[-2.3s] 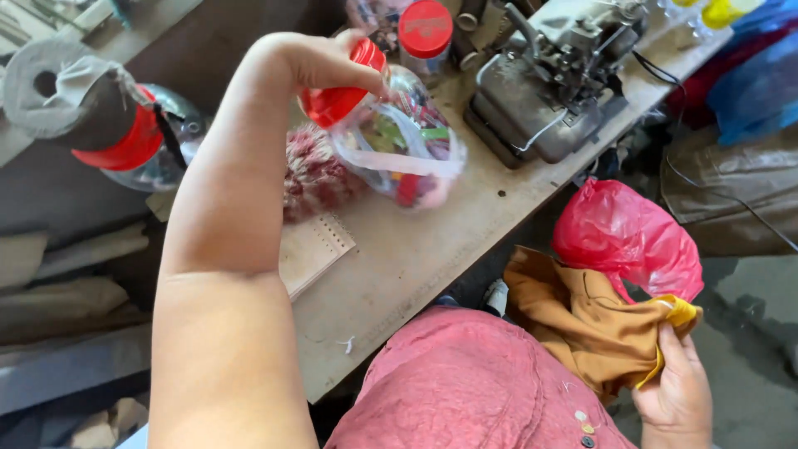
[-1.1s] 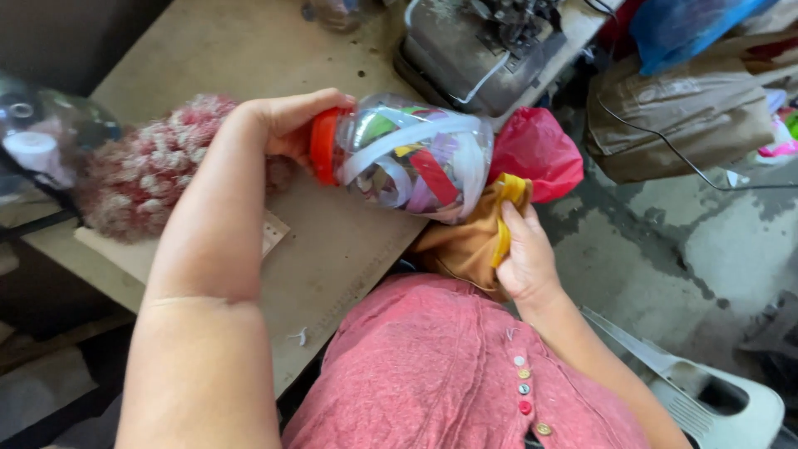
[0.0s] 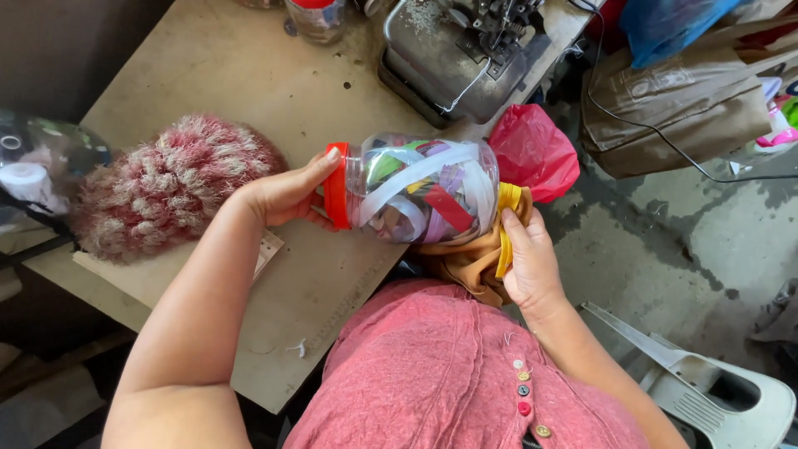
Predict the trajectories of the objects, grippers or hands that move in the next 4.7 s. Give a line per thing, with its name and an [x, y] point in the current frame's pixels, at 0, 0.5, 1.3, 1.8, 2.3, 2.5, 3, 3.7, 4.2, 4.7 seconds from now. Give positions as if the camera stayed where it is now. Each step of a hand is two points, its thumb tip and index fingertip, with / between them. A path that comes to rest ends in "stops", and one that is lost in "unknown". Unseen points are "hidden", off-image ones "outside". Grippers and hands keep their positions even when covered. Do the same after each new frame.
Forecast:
clear plastic jar of zippers: [421, 190] [396, 190] [411, 190] [369, 218] [395, 181] [397, 192] [415, 220] [403, 248] [406, 255] [395, 258]
red jar lid: [337, 186] [302, 182] [310, 186] [272, 268] [292, 259] stops
tan garment: [471, 258] [463, 264] [481, 257] [448, 263] [457, 250] [451, 251] [484, 246] [461, 157] [461, 161] [452, 172]
yellow zipper: [506, 222] [485, 228] [494, 209] [454, 204] [458, 204] [461, 204] [498, 195] [435, 156] [441, 161] [429, 171]
red zipper: [448, 208] [425, 226] [448, 198] hidden hidden hidden [474, 202] [444, 216] [449, 221] [431, 238]
pink plastic bag: [532, 152] [526, 167] [533, 165] [499, 188] [501, 169] [504, 167] [521, 154] [528, 148] [525, 154] [522, 159]
left hand: [339, 149]/[339, 153] [330, 163]/[287, 125] [325, 162]/[312, 142] [269, 259]/[285, 189] [320, 307]/[307, 231] [323, 228]/[325, 212] [421, 293]/[433, 265] [416, 351]/[430, 264] [406, 365]/[416, 295] [437, 268]/[435, 222]
right hand: [504, 208]/[509, 194] [471, 210]/[476, 200] [489, 192]/[491, 180] [452, 190]/[455, 193] [456, 182]/[458, 188] [461, 184]/[460, 189] [497, 185]/[497, 186] [448, 168]/[452, 156] [451, 170]/[453, 159] [437, 179]/[443, 170]

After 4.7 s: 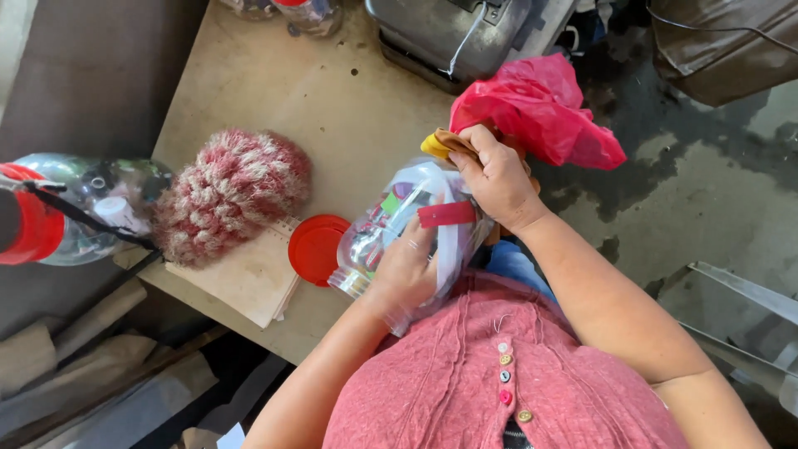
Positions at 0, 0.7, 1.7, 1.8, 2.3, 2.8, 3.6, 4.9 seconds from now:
clear plastic jar of zippers: [411, 239] [403, 245] [412, 247] [412, 245] [410, 236] [481, 222] [386, 185] [359, 165]
tan garment: [459, 142] [447, 148] [462, 148] [462, 146] [473, 142] [524, 162] [461, 213] [478, 217]
yellow zipper: [434, 146] [421, 151] [436, 151] [437, 148] [450, 143] [547, 166] [479, 176] [525, 200]
red zipper: [446, 215] [417, 288] [440, 270] [445, 263] [442, 246] [340, 250] [414, 156] [317, 262]
pink plastic bag: [536, 112] [528, 117] [529, 128] [532, 126] [542, 123] [547, 111] [540, 156] [529, 144]
left hand: [456, 245]/[452, 198] [423, 293]/[409, 274] [419, 313]/[424, 255] [432, 307]/[436, 249] [420, 252]/[430, 244] [277, 280]/[286, 269] [369, 174]/[366, 163] [331, 276]/[328, 260]
right hand: [444, 153]/[449, 142] [431, 157]/[435, 148] [442, 156]/[449, 147] [447, 157]/[453, 147] [460, 151]/[467, 142] [545, 158]/[545, 140] [475, 155]/[472, 135] [517, 184]/[513, 165]

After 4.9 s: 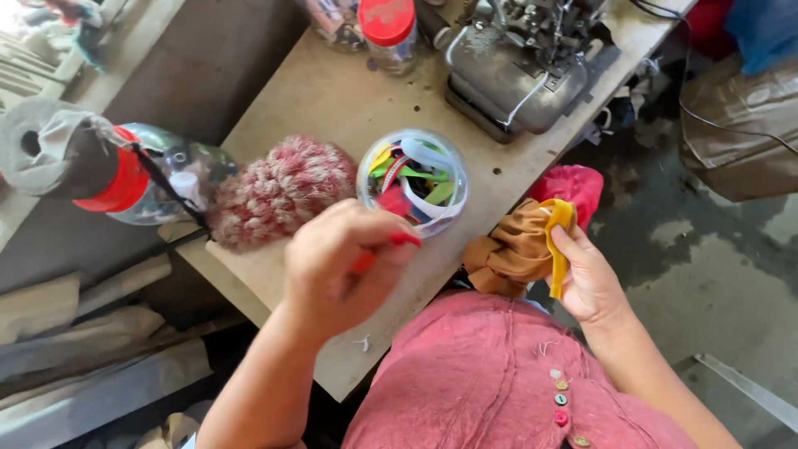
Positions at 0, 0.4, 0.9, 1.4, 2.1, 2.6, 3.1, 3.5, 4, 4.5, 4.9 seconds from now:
tan garment: [511, 249] [502, 254] [493, 245] [530, 249] [570, 274] [577, 316] [506, 334] [430, 321] [408, 324] [431, 342] [433, 347]
yellow zipper: [557, 241] [545, 243] [532, 234] [562, 248] [580, 273] [542, 278] [441, 315] [363, 259] [350, 254] [359, 258] [359, 258]
red zipper: [401, 238] [379, 173] [378, 193] [497, 248] [537, 262] [516, 267] [398, 310] [348, 283] [312, 306] [357, 381] [455, 354]
pink plastic bag: [569, 192] [577, 192] [585, 191] [580, 189] hidden hidden [493, 235] stops
left hand: [409, 253]/[412, 239] [329, 144]/[328, 139] [343, 170]/[333, 158] [475, 223]/[478, 212] [584, 262]/[571, 258] [541, 257]/[535, 252] [413, 296]/[402, 284] [348, 240]/[343, 243] [295, 293]/[297, 271] [309, 370]/[311, 345] [543, 357]/[529, 341]
right hand: [553, 225]/[551, 209] [541, 225]/[538, 207] [528, 220]/[532, 191] [556, 240]/[570, 209] [588, 275]/[598, 223] [581, 329]/[560, 269] [513, 346]/[477, 311] [417, 295]/[420, 292] [405, 299]/[401, 296] [429, 324]/[419, 320] [448, 330]/[436, 325]

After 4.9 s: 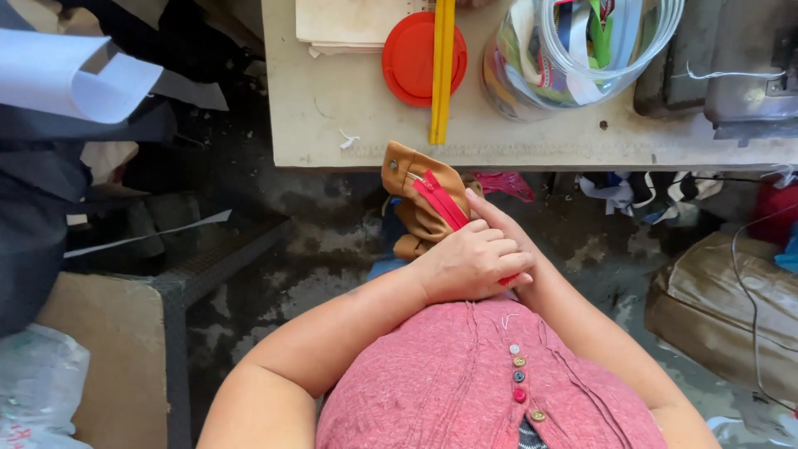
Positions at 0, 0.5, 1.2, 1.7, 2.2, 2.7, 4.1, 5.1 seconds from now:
tan garment: [421, 200] [428, 202] [429, 171] [451, 156] [456, 142] [460, 150] [429, 144] [415, 88]
yellow zipper: [443, 65] [443, 65] [447, 48] [466, 109] [469, 175] [478, 175] [476, 154] [488, 109]
red zipper: [454, 215] [465, 225] [472, 181] [494, 160] [481, 142] [486, 146] [480, 136] [509, 87]
left hand: [533, 279]/[527, 260] [425, 197]/[424, 169] [458, 73]/[429, 38] [469, 103]/[459, 97] [468, 157]/[457, 149] [477, 157]/[463, 147] [447, 124]/[441, 128] [483, 26]/[459, 21]
right hand: [451, 197]/[441, 186] [452, 201]/[443, 182] [456, 147]/[443, 141] [499, 140]/[489, 125] [482, 160]/[475, 143] [486, 164]/[477, 148] [470, 154]/[463, 145] [484, 122]/[475, 117]

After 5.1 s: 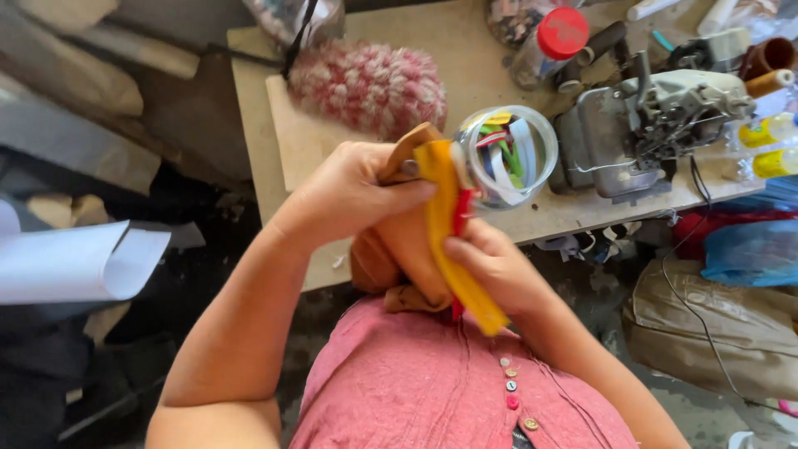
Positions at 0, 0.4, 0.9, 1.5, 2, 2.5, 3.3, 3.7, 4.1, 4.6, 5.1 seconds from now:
clear plastic jar of zippers: [505, 155] [505, 155] [505, 155] [505, 155] [505, 155] [505, 155] [479, 142] [473, 145] [473, 149] [482, 156] [504, 174]
tan garment: [401, 237] [378, 206] [393, 217] [391, 231] [397, 230] [394, 211] [367, 159] stops
yellow zipper: [451, 239] [410, 204] [421, 234] [432, 231] [430, 227] [422, 205] [395, 162] stops
red zipper: [461, 224] [416, 195] [428, 253] [434, 247] [438, 247] [430, 223] [404, 160] stops
left hand: [437, 198]/[422, 197] [388, 174]/[384, 177] [411, 138]/[419, 117] [520, 118]/[519, 111] [500, 110]/[501, 111] [477, 106]/[496, 83] [464, 164]/[467, 163] [467, 173]/[468, 177] [469, 172]/[468, 177] [465, 187]/[457, 192] [510, 223]/[510, 229]
right hand: [448, 240]/[441, 237] [407, 212]/[407, 206] [409, 217]/[409, 215] [416, 212]/[405, 196] [420, 210]/[409, 197] [419, 200]/[422, 180] [472, 174]/[474, 180] [449, 152]/[445, 135] [499, 186]/[501, 190] [480, 204]/[485, 201] [493, 193]/[476, 143]

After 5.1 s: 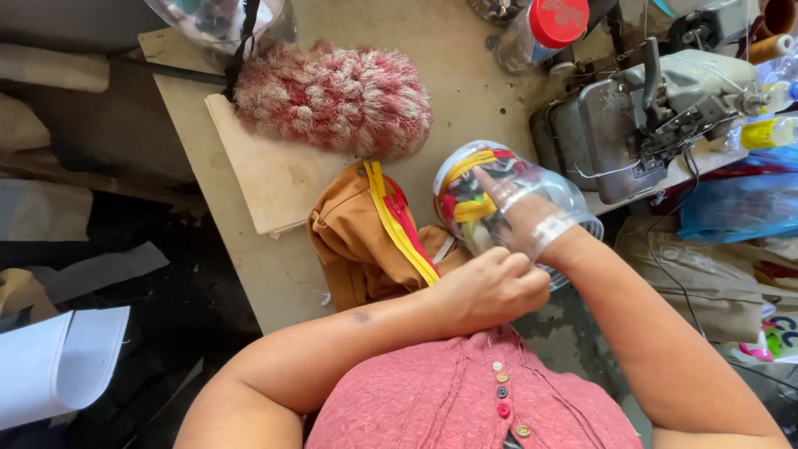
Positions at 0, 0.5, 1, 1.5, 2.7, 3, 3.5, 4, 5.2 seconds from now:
left hand: [534, 288]/[533, 292] [545, 280]/[550, 282] [542, 294]/[548, 296] [557, 293]/[559, 292] [554, 299]/[559, 299] [548, 300]/[550, 304] [543, 303]/[546, 306] [553, 304]/[548, 309] [548, 297]/[548, 300]
right hand: [499, 224]/[476, 168] [515, 244]/[503, 221] [484, 223]/[496, 194] [491, 222]/[494, 200] [500, 212]/[513, 205] [494, 210]/[496, 198] [493, 244]/[492, 223] [520, 225]/[523, 220] [476, 216]/[480, 205]

